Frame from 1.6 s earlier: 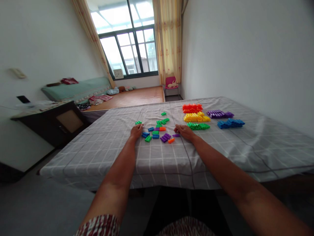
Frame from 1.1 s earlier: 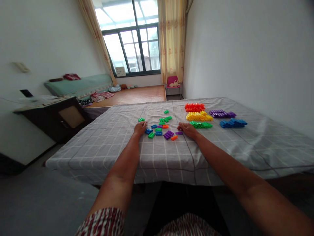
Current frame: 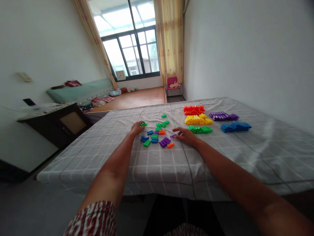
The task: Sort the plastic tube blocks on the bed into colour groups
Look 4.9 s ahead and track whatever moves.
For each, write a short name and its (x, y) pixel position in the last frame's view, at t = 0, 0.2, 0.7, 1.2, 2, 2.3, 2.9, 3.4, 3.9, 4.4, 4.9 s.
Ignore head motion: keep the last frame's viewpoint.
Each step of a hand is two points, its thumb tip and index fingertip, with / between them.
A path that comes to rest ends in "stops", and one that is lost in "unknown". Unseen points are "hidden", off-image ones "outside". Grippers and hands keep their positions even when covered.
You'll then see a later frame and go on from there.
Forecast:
green tube block: (143, 125) (153, 123) (190, 117) (209, 123) (209, 128) (209, 129) (209, 129) (209, 129) (209, 129) hidden hidden
green tube block: (164, 125) (164, 125) (164, 125) (164, 125) (164, 125) (164, 125) (163, 124) (163, 123) (179, 122) (199, 126) (199, 126)
left hand: (145, 127)/(146, 123) (160, 128)/(162, 120) (160, 125)/(161, 119) (143, 128)/(143, 126) (143, 129)/(144, 127) (143, 129)/(144, 127) (162, 127)/(167, 125) (161, 127)/(165, 122) (179, 121)/(178, 120) (200, 123)/(199, 124) (197, 123)/(196, 126)
right hand: (174, 137)/(173, 132) (176, 130)/(174, 127) (193, 116)/(194, 114) (212, 121)/(212, 121) (213, 123)/(212, 126) (215, 123)/(214, 126) (214, 119)/(212, 119) (213, 119)/(210, 120) (213, 119)/(211, 120) (215, 119)/(210, 120) (210, 119)/(206, 123)

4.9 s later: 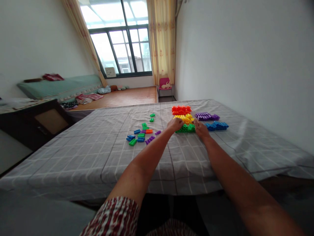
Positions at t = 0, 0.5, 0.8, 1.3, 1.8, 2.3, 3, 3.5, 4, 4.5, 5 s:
green tube block: (145, 125) (145, 125) (145, 125) (145, 125) (145, 125) (159, 123) (183, 136) stops
green tube block: (152, 120) (152, 120) (152, 120) (152, 120) (152, 120) (152, 120) (152, 120) (152, 120) (160, 123) (169, 126) (193, 134)
left hand: (183, 123)/(182, 126) (157, 118)/(158, 117) (146, 124)/(146, 124) (128, 124)/(130, 125) (130, 127)/(131, 127) (128, 126)/(130, 126) (130, 130)/(132, 129) (128, 130)/(130, 130) stops
right hand: (194, 120)/(191, 123) (198, 118)/(194, 119) (198, 118)/(193, 119) (201, 119)/(197, 120) (156, 127)/(150, 125) (161, 127)/(160, 123) (179, 131)/(185, 133) (152, 131)/(150, 127) (149, 124)/(148, 123) (169, 129)/(167, 126) (192, 136)/(194, 134)

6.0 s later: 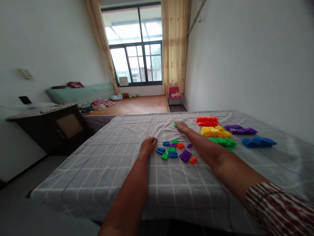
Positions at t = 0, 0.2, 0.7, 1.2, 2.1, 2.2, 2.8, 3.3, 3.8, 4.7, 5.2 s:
green tube block: (176, 126) (177, 127) (215, 136) (229, 143) hidden hidden hidden hidden hidden hidden hidden
green tube block: (175, 142) (175, 142) (175, 142) (175, 142) (185, 140) (199, 140) (224, 151) hidden hidden hidden hidden
green tube block: (172, 150) (172, 150) (172, 150) (172, 150) (172, 150) (172, 150) (172, 150) (195, 151) (222, 151) hidden hidden
green tube block: (165, 155) (165, 155) (165, 155) (165, 155) (165, 155) (165, 155) (165, 155) (165, 155) (165, 155) (166, 155) (203, 143)
right hand: (179, 127)/(174, 124) (179, 129)/(176, 126) (214, 141)/(213, 136) (220, 143)/(223, 143) (188, 141)/(185, 137) (201, 141)/(198, 138) (218, 151)/(215, 147) (172, 153)/(167, 153) (220, 149)/(216, 141) (171, 159)/(170, 153) (204, 147)/(200, 142)

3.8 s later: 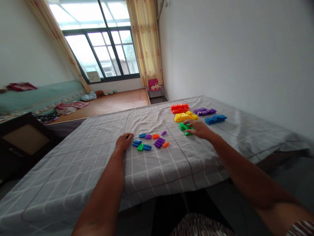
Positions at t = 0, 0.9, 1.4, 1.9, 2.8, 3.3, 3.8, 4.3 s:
green tube block: (141, 147) (141, 148) (173, 129) (188, 128) hidden hidden hidden hidden
purple tube block: (161, 141) (161, 141) (161, 141) (161, 141) (180, 113) (200, 105) hidden hidden
small purple tube block: (164, 133) (164, 133) (164, 133) (164, 133) (164, 133) (164, 133) (164, 133) (168, 127)
right hand: (186, 132)/(183, 126) (145, 150)/(144, 145) (174, 133)/(170, 129) (184, 130)/(181, 127) (181, 115)/(180, 112) (200, 107)/(200, 106) (186, 111)/(184, 111) (170, 128)/(168, 127)

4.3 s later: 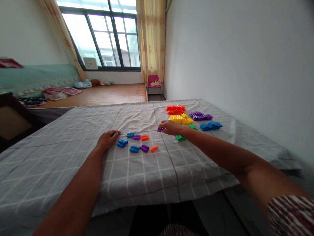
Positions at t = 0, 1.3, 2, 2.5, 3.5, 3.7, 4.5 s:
purple tube block: (136, 137) (137, 137) (201, 109) hidden hidden hidden hidden
orange tube block: (145, 138) (145, 138) (145, 138) (145, 138) (172, 113) (185, 108) hidden
right hand: (162, 131)/(159, 130) (136, 140)/(137, 137) (200, 110)/(202, 110) (192, 110)/(192, 107) (176, 117)/(173, 114) (187, 109)/(188, 108) (169, 112)/(168, 111)

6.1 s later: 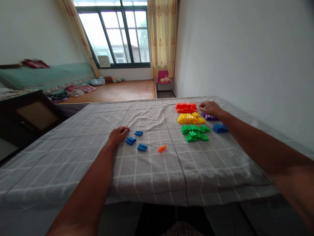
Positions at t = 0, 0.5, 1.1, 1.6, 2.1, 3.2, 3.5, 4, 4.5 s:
small orange tube block: (162, 149) (160, 142) (191, 106) hidden hidden hidden hidden hidden hidden
blue tube block: (139, 133) (139, 133) (139, 133) (139, 133) (148, 131) (232, 124) (232, 125) hidden hidden
blue tube block: (130, 140) (130, 140) (130, 140) (130, 140) (130, 140) (130, 140) (130, 140) (130, 140) (167, 127)
right hand: (199, 110)/(199, 110) (160, 151)/(161, 149) (191, 109)/(189, 107) (156, 119)/(155, 119) (151, 134)/(149, 130) (234, 123)/(235, 123) (236, 117)/(234, 117) (133, 144)/(133, 140) (167, 132)/(168, 127)

